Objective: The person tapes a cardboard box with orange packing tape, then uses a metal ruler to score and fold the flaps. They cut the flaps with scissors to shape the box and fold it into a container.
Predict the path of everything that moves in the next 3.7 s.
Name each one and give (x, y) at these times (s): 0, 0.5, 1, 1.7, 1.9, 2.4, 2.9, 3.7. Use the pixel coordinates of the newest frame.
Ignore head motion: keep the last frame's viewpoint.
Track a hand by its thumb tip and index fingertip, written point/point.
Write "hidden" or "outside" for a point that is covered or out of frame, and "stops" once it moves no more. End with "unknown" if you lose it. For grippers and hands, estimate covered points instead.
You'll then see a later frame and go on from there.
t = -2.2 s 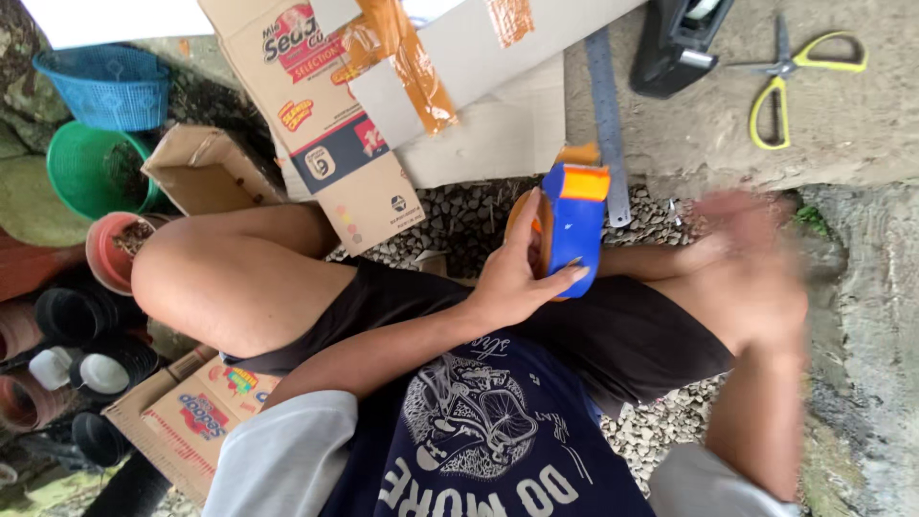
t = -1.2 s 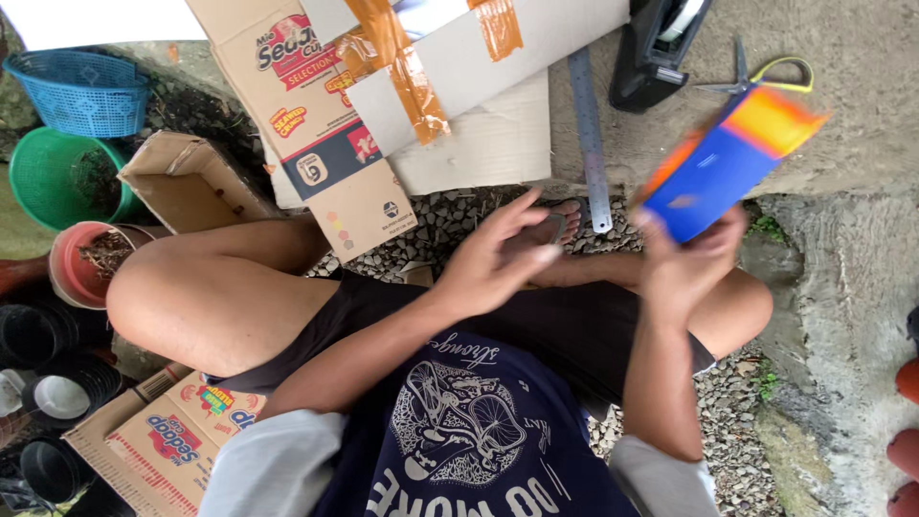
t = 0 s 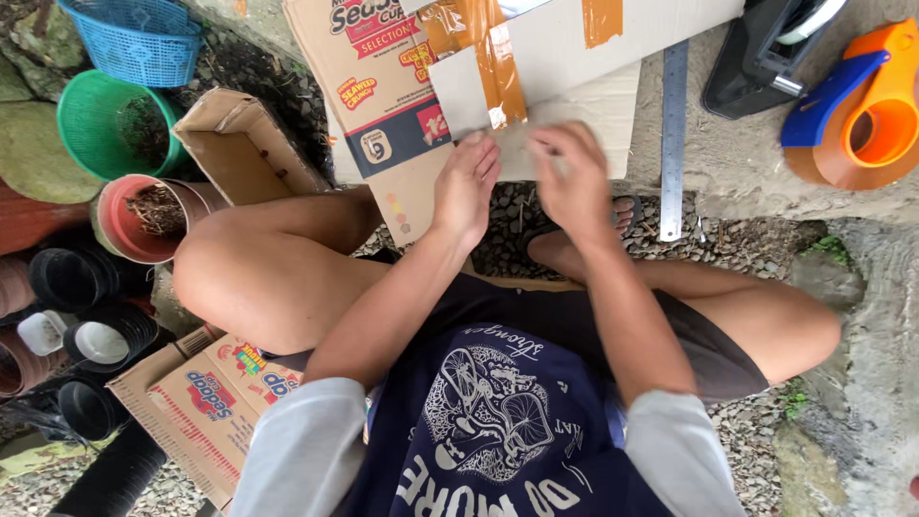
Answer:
taped cardboard box with printed flap: (467, 65) (467, 65) (467, 65) (467, 65) (453, 64) (453, 53) (464, 43) (456, 60)
left hand: (479, 131)/(489, 120) (458, 109)/(484, 110) (462, 119)/(485, 119) (370, 126)/(318, 109) (359, 107)/(314, 100) (391, 103)/(378, 66) (445, 100)/(407, 51) (402, 74)/(444, 89)
right hand: (538, 136)/(539, 127) (489, 74)/(485, 88) (505, 103)/(501, 112) (498, 196)/(497, 198) (449, 186)/(441, 194) (467, 165)/(456, 166) (471, 247)/(501, 182) (470, 224)/(476, 185)

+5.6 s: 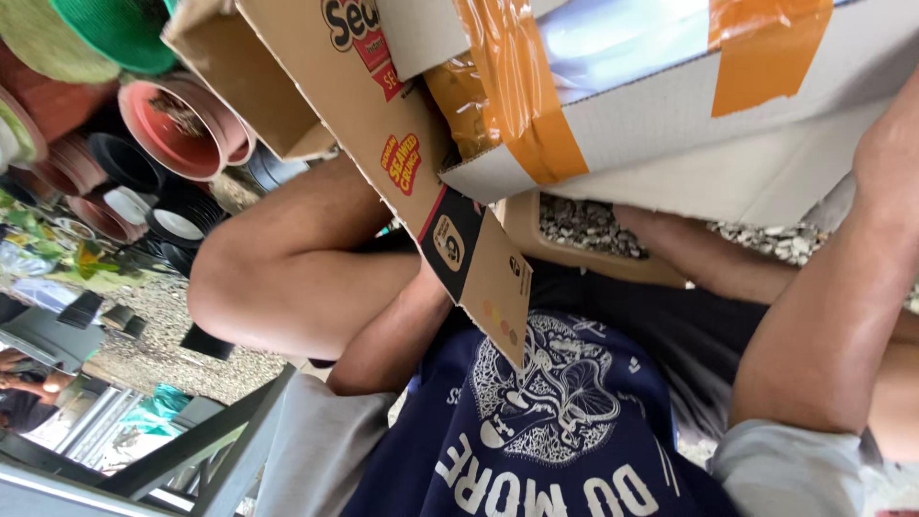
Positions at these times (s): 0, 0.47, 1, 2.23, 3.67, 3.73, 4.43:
taped cardboard box with printed flap: (488, 122) (493, 168) (515, 179) (530, 223) (478, 189) (475, 190) (480, 196)
left hand: (434, 177)/(486, 161) (443, 196)/(484, 177) (429, 182)/(477, 123) (403, 219)/(480, 179) (478, 198)/(508, 204) (483, 204)/(512, 212) (500, 218)/(525, 228)

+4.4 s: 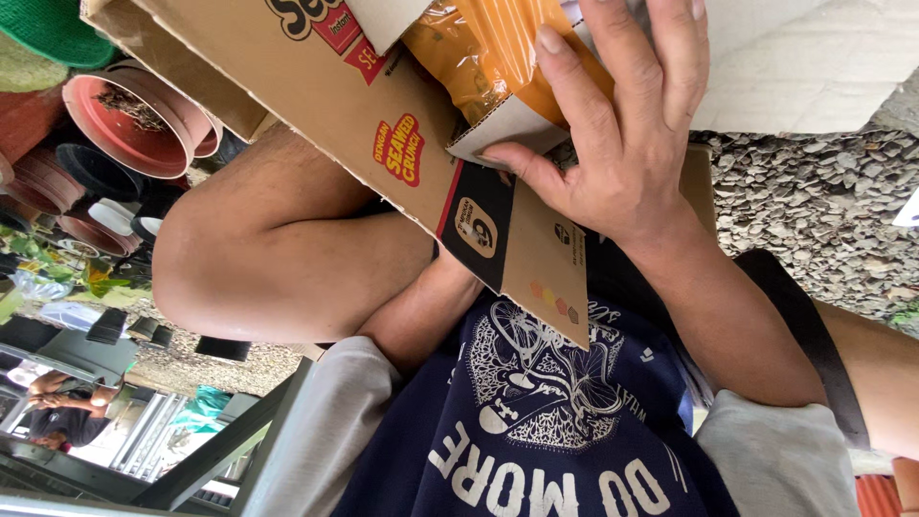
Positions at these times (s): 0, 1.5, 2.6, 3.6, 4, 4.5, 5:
taped cardboard box with printed flap: (467, 108) (420, 30) (424, 17) outside outside (477, 24) (448, 53)
metal ruler: hidden hidden hidden outside outside (823, 196) (637, 151)
left hand: (499, 152)/(529, 159) (426, 152)/(415, 83) (339, 124)/(409, 86) (333, 102)/(406, 67) (334, 85)/(412, 54) (370, 83)/(438, 34) (375, 144)/(431, 102)
right hand: (502, 159)/(551, 43) (437, 83)/outside (433, 85)/outside outside outside unknown

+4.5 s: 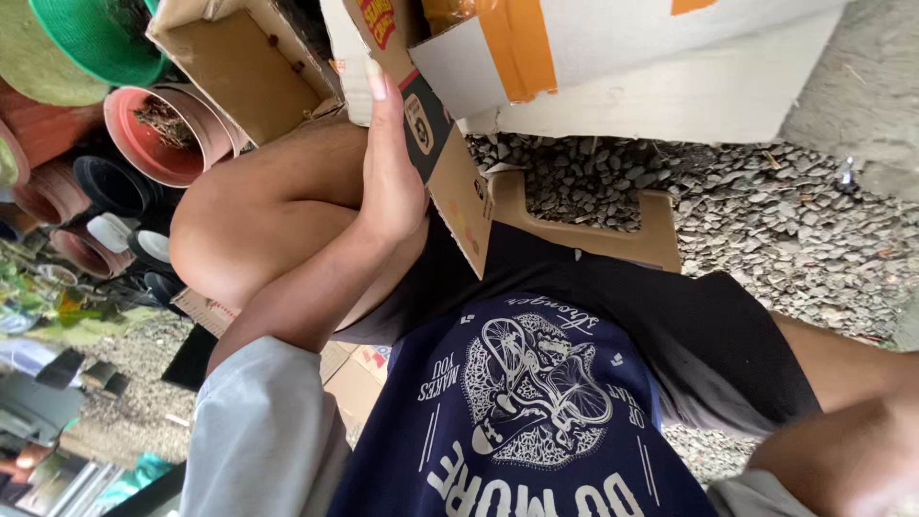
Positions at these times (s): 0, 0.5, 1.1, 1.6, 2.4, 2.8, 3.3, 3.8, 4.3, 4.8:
taped cardboard box with printed flap: (459, 57) (437, 79) (423, 72) (439, 68) (451, 43) (447, 54) (436, 68) (429, 74) outside (444, 42)
metal ruler: (736, 199) (581, 146) (540, 131) (649, 100) (806, 54) (795, 56) (604, 172) (538, 150) (545, 122) (546, 139)
left hand: (374, 89)/(430, 67) (373, 139)/(421, 119) (368, 157)/(395, 126) (386, 132)/(428, 107) (380, 102)/(445, 98) (371, 110)/(437, 99) (367, 128)/(427, 117) (372, 150)/(404, 122) (407, 101)/(447, 68) (381, 127)/(428, 105)

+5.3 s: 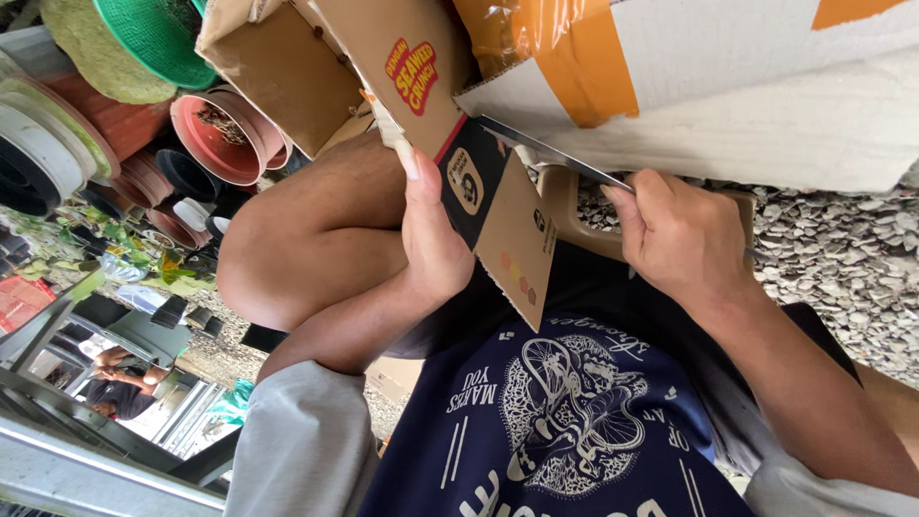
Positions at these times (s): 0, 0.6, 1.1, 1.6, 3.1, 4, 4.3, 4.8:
taped cardboard box with printed flap: (481, 75) (479, 75) (483, 73) (487, 66) (493, 25) (483, 48) stops
metal ruler: (603, 178) (611, 186) (617, 191) (622, 185) outside (663, 48) (658, 73) (651, 113)
left hand: (411, 162)/(470, 129) (407, 158)/(441, 108) (406, 151)/(457, 110) (408, 149)/(469, 118) (407, 35)/outside (395, 35)/outside (394, 34)/outside (388, 38)/outside
right hand: (608, 192)/(636, 200) (610, 197)/(639, 208) (619, 204)/(650, 218) (620, 196)/(647, 210) outside outside (533, 41)/outside (548, 90)/outside

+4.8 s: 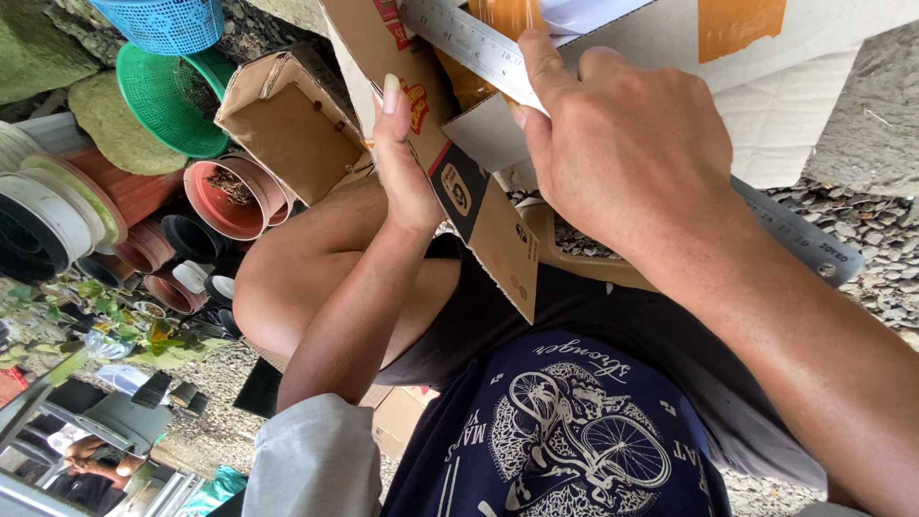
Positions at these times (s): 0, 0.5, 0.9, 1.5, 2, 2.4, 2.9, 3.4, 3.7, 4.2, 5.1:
taped cardboard box with printed flap: (467, 103) (467, 106) (463, 113) (477, 83) (472, 88) (470, 100) (467, 108) (462, 112) (464, 109) stops
metal ruler: (610, 132) (616, 146) (613, 163) (621, 193) (627, 244) (605, 201) (562, 201) (549, 199) (561, 209) (560, 195) (651, 212)
left hand: (389, 92)/(413, 53) (389, 95)/(422, 59) (377, 94)/(433, 68) (379, 93)/(430, 73) (378, 97)/(419, 66) (377, 99)/(429, 70) (373, 110)/(444, 93) (367, 116)/(417, 82) (374, 110)/(415, 68) (371, 107)/(426, 79) (359, 124)/(404, 90)
right hand: (525, 120)/(536, 38) (533, 143)/(543, 64) (531, 155)/(545, 79) (546, 188)/(560, 116) (557, 236)/(563, 167) (592, 213)/(620, 204) (549, 204)/(575, 213) (534, 206)/(568, 218) (550, 215)/(581, 225) (546, 199)/(577, 212) (655, 232)/(670, 230)

